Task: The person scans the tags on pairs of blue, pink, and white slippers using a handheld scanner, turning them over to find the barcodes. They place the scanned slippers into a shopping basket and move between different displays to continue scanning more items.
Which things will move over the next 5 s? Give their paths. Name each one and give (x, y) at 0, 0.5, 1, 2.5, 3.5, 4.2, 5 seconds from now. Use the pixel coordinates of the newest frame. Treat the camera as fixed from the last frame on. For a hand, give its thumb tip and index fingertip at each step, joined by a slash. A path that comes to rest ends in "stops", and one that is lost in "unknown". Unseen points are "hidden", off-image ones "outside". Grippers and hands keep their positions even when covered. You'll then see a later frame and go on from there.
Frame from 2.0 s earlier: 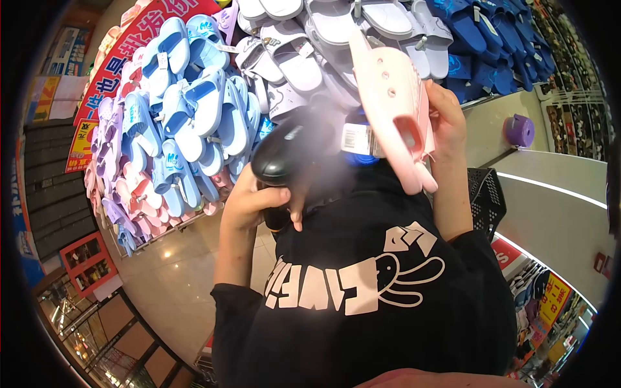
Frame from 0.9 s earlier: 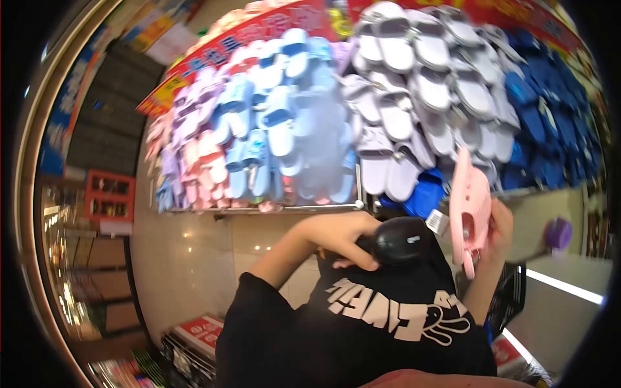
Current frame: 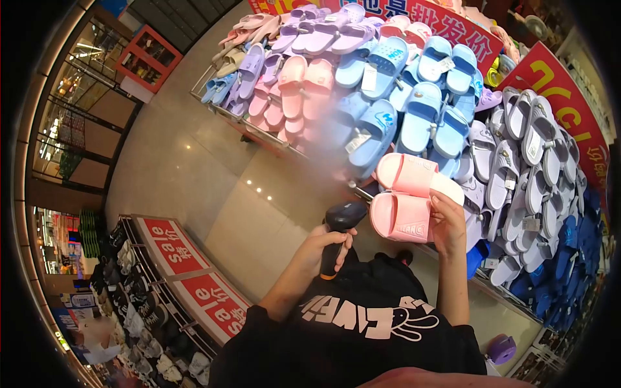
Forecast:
black handheld barcode scanner: (341, 227) (221, 175) (203, 168) (226, 117) (249, 220) (407, 347) (480, 378)
pair of pink slippers: (412, 197) (298, 69) (301, 68) (311, 66) (311, 75) (311, 75) hidden
left hand: (342, 236)/(352, 234) (221, 180)/(231, 176) (203, 170)/(213, 167) (226, 120)/(236, 121) (243, 226)/(256, 226) (400, 353)/(402, 347) (476, 382)/(473, 380)
right hand: (437, 199)/(424, 189) (319, 60)/(314, 53) (295, 67)/(297, 70) (298, 67)/(304, 50) (304, 279)/(309, 282) (377, 360)/(377, 359) outside

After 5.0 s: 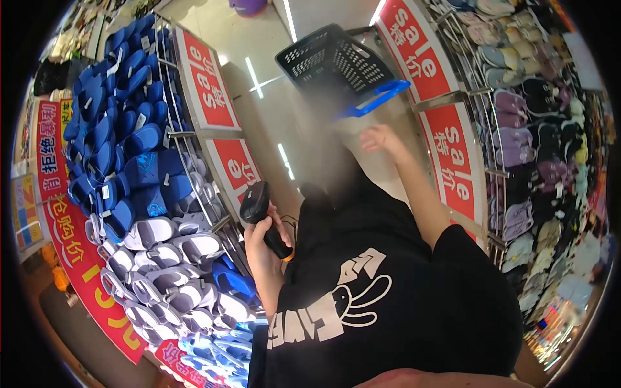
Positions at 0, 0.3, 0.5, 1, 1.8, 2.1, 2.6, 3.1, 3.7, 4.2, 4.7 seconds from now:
black handheld barcode scanner: (260, 212) (262, 165) (276, 134) (274, 126) (269, 136) (265, 128) (263, 119) (263, 111) (266, 107) (267, 110) (265, 118)
black shopping basket with blue handle: (338, 70) (332, 69) (327, 66) (322, 67) (326, 81) (326, 79) (325, 80) (322, 80) (322, 80) (322, 80) (328, 87)
left hand: (269, 219)/(274, 208) (273, 169)/(276, 161) (290, 138)/(291, 134) (289, 130)/(288, 125) (282, 139)/(282, 132) (277, 132)/(280, 126) (275, 122)/(278, 118) (275, 114)/(278, 111) (278, 109)/(281, 107) (277, 111)/(282, 110) (277, 120)/(280, 118)
right hand: (365, 127)/(362, 133) (370, 87)/(367, 97) (368, 81)/(364, 86) (368, 73)/(367, 78) (387, 75)/(389, 80) (386, 75)/(388, 81) (387, 74)/(387, 80) (383, 71)/(383, 76) (380, 69)/(380, 74) (380, 70)/(380, 75) (396, 62)/(397, 65)

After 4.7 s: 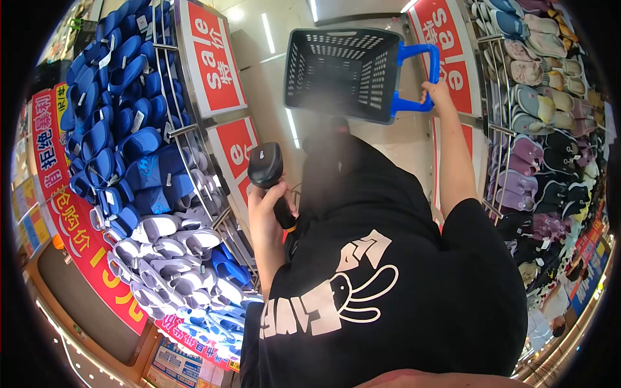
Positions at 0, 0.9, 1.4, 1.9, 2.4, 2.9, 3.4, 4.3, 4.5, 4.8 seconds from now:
black handheld barcode scanner: (269, 176) (270, 182) (276, 186) (284, 193) (293, 206) (295, 247) (328, 259) (354, 176) (362, 172) (366, 158)
black shopping basket with blue handle: (343, 76) (334, 85) (331, 86) (332, 87) (330, 91) (323, 109) (326, 141) (341, 126) (336, 126) (324, 125)
left hand: (281, 184)/(284, 172) (285, 192)/(284, 178) (291, 195)/(290, 181) (298, 202)/(299, 188) (306, 216)/(304, 201) (308, 253)/(306, 238) (343, 267)/(337, 256) (370, 184)/(361, 180) (378, 179)/(368, 176) (382, 168)/(367, 161)
right hand: (423, 83)/(423, 87) (413, 72)/(416, 71) (410, 72)/(411, 71) (409, 73)/(411, 72) (402, 74)/(406, 74) (390, 101)/(395, 104) (374, 161)/(372, 164) (391, 157)/(384, 154) (392, 144)/(386, 144) (383, 131)/(376, 129)

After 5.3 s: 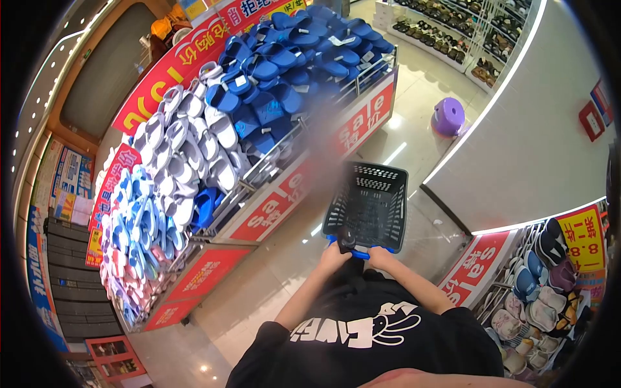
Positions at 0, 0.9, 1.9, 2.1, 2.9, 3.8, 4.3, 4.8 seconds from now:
black handheld barcode scanner: (346, 241) (351, 150) (317, 75) (309, 62) (281, 45) (289, 46) (288, 43) (292, 35)
black shopping basket with blue handle: (368, 208) (390, 124) (405, 137) (406, 137) (376, 52) hidden hidden hidden
pair of dark blue slippers: hidden (303, 30) (303, 30) (303, 30) (303, 30) (300, 31) (314, 13) (311, 15)
left hand: (350, 255)/(344, 245) (354, 160)/(349, 153) (321, 79)/(320, 79) (312, 67)/(313, 67) (290, 45)/(289, 45) (298, 44)/(295, 46) (297, 42)/(294, 43) (304, 35)/(300, 35)
right hand: (372, 259)/(370, 258) (397, 161)/(395, 161) (449, 174)/(448, 176) (441, 170)/(442, 172) (342, 57)/(342, 59) (305, 22)/(298, 16) (320, 2)/outside (317, 3)/outside

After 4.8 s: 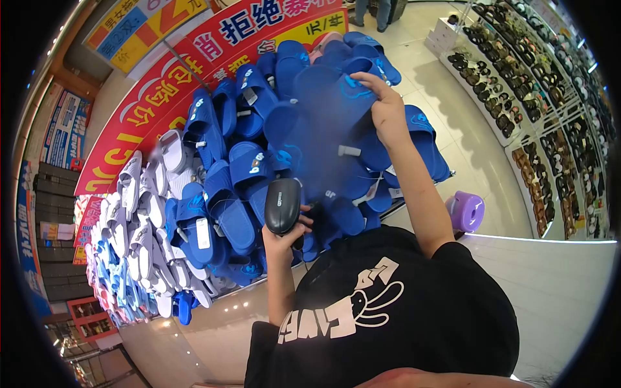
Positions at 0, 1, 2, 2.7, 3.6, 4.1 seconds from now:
black handheld barcode scanner: (283, 209) (280, 240) (273, 244) (280, 245) (292, 247) (302, 253)
pair of dark blue slippers: (340, 131) (358, 165) (392, 158) (401, 155) (414, 155) (424, 161)
left hand: (303, 226)/(299, 207) (296, 274)/(295, 227) (285, 275)/(293, 233) (294, 273)/(299, 232) (308, 276)/(312, 237) (318, 281)/(321, 242)
right hand: (363, 101)/(352, 79) (322, 155)/(294, 159) (369, 144)/(332, 151) (389, 128)/(348, 128) (399, 129)/(362, 133) (410, 137)/(375, 135)

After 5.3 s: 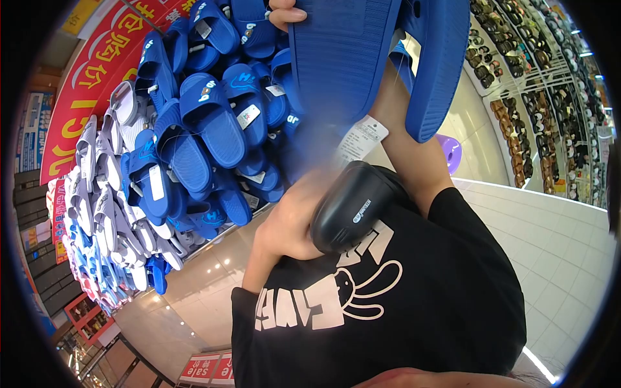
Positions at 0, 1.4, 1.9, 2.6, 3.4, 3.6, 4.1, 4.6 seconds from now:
black handheld barcode scanner: (353, 207) (209, 167) (229, 142) (329, 214) (303, 244) (302, 241) (308, 236) (283, 234)
pair of dark blue slippers: (378, 58) (357, 69) (316, 132) (332, 239) (367, 208) (363, 207) (364, 198) (364, 198)
left hand: (344, 229)/(354, 184) (198, 188)/(220, 123) (207, 154)/(229, 119) (327, 225)/(337, 217) (307, 247)/(303, 249) (306, 243)/(304, 246) (310, 244)/(305, 244) (287, 249)/(287, 242)
right hand: outside outside (363, 94)/(363, 72) (365, 256)/(369, 246) (375, 218)/(379, 222) (371, 214)/(374, 220) (346, 230)/(346, 231) (357, 230)/(357, 232)

